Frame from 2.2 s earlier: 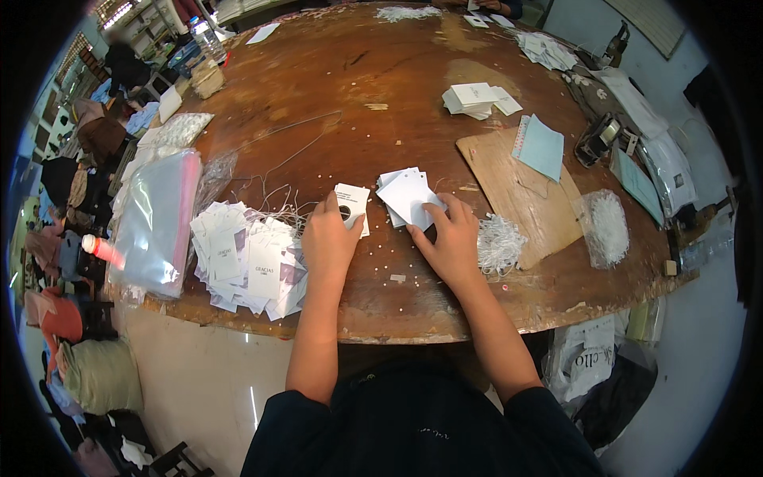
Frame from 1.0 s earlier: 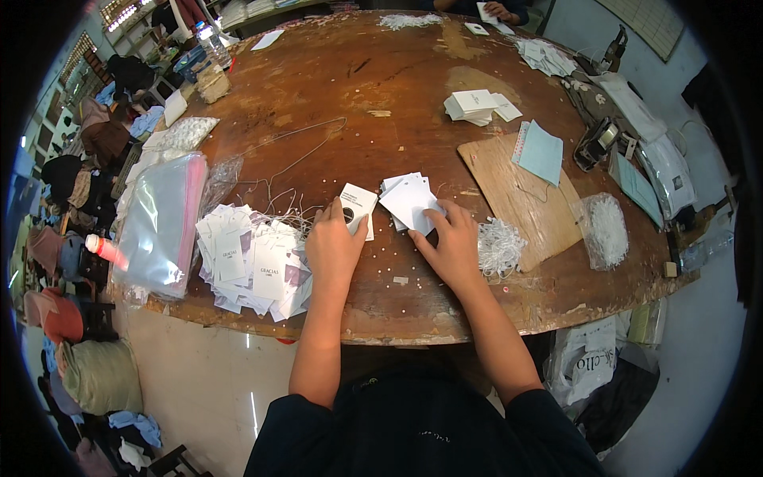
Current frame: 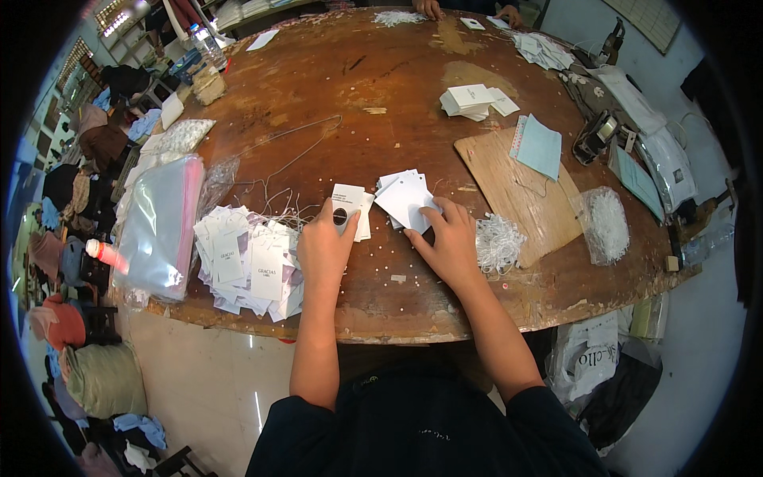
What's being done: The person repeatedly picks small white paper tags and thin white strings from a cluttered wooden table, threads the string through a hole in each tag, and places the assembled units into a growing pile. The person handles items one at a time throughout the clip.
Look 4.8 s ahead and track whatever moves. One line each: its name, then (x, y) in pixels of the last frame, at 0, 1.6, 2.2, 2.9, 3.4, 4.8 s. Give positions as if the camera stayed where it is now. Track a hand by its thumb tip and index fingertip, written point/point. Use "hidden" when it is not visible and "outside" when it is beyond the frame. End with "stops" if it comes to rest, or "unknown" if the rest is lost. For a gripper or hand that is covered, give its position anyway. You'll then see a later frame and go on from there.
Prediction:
small white tag with black round logo: (345, 207) (360, 216) (360, 210) (352, 203) (367, 209) (372, 211)
larger white paper tag: (408, 202) (378, 221) (378, 221) (379, 222) (389, 228) (392, 235)
thin white string: hidden hidden hidden hidden (517, 230) (542, 217)
left hand: (355, 214)/(329, 201) (350, 208)/(363, 189) (365, 212)/(367, 192) (361, 211)/(365, 192) (372, 215)/(376, 198) (374, 222)/(378, 204)
right hand: (411, 234)/(424, 213) (391, 261)/(394, 228) (392, 259)/(393, 228) (452, 228)/(463, 210) (519, 224)/(519, 222) (551, 205)/(544, 207)

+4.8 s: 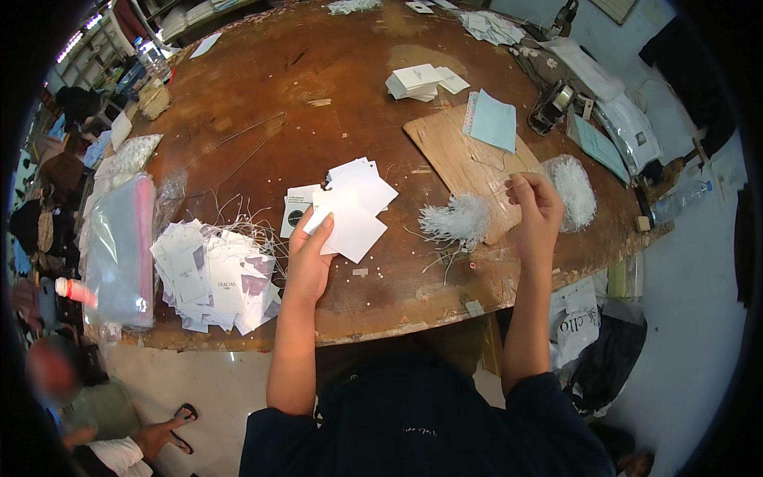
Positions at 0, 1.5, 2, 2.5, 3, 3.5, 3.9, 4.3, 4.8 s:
small white tag with black round logo: (324, 206) (334, 212) (463, 228) (461, 244) (434, 223) (418, 221) (414, 222) (416, 220) (420, 224)
larger white paper tag: (348, 229) (357, 235) (456, 261) (450, 271) (439, 267) (433, 253) (427, 250) stops
thin white string: (503, 191) (530, 190) (500, 180) (554, 184) (448, 210) (488, 243) (453, 209) stops
left hand: (328, 218)/(331, 198) (339, 221)/(342, 201) (453, 248)/(459, 228) (455, 255)/(454, 231) (431, 242)/(442, 218) (424, 238)/(425, 214) (419, 237)/(413, 219) stops
right hand: (511, 178)/(504, 181) (537, 174)/(529, 176) (518, 166)/(512, 168) (569, 167)/(565, 167) (444, 234)/(441, 216) (511, 230)/(513, 236) (440, 227)/(445, 225) stops

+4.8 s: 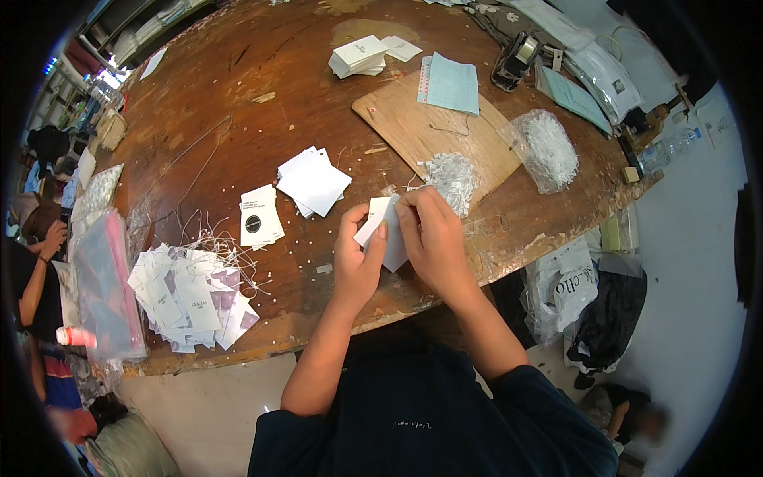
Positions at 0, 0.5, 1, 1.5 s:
small white tag with black round logo: (378, 209) (385, 212) (219, 274) hidden
larger white paper tag: (390, 235) (367, 226) (224, 289) (191, 297)
thin white string: (410, 185) (410, 200) (279, 256) hidden
left hand: (383, 226)/(373, 206) (384, 242)/(392, 222) (234, 290)/(228, 268) (279, 211)/(246, 197)
right hand: (402, 209)/(406, 207) (401, 211)/(398, 219) (388, 189)/(397, 195) (305, 214)/(316, 176)

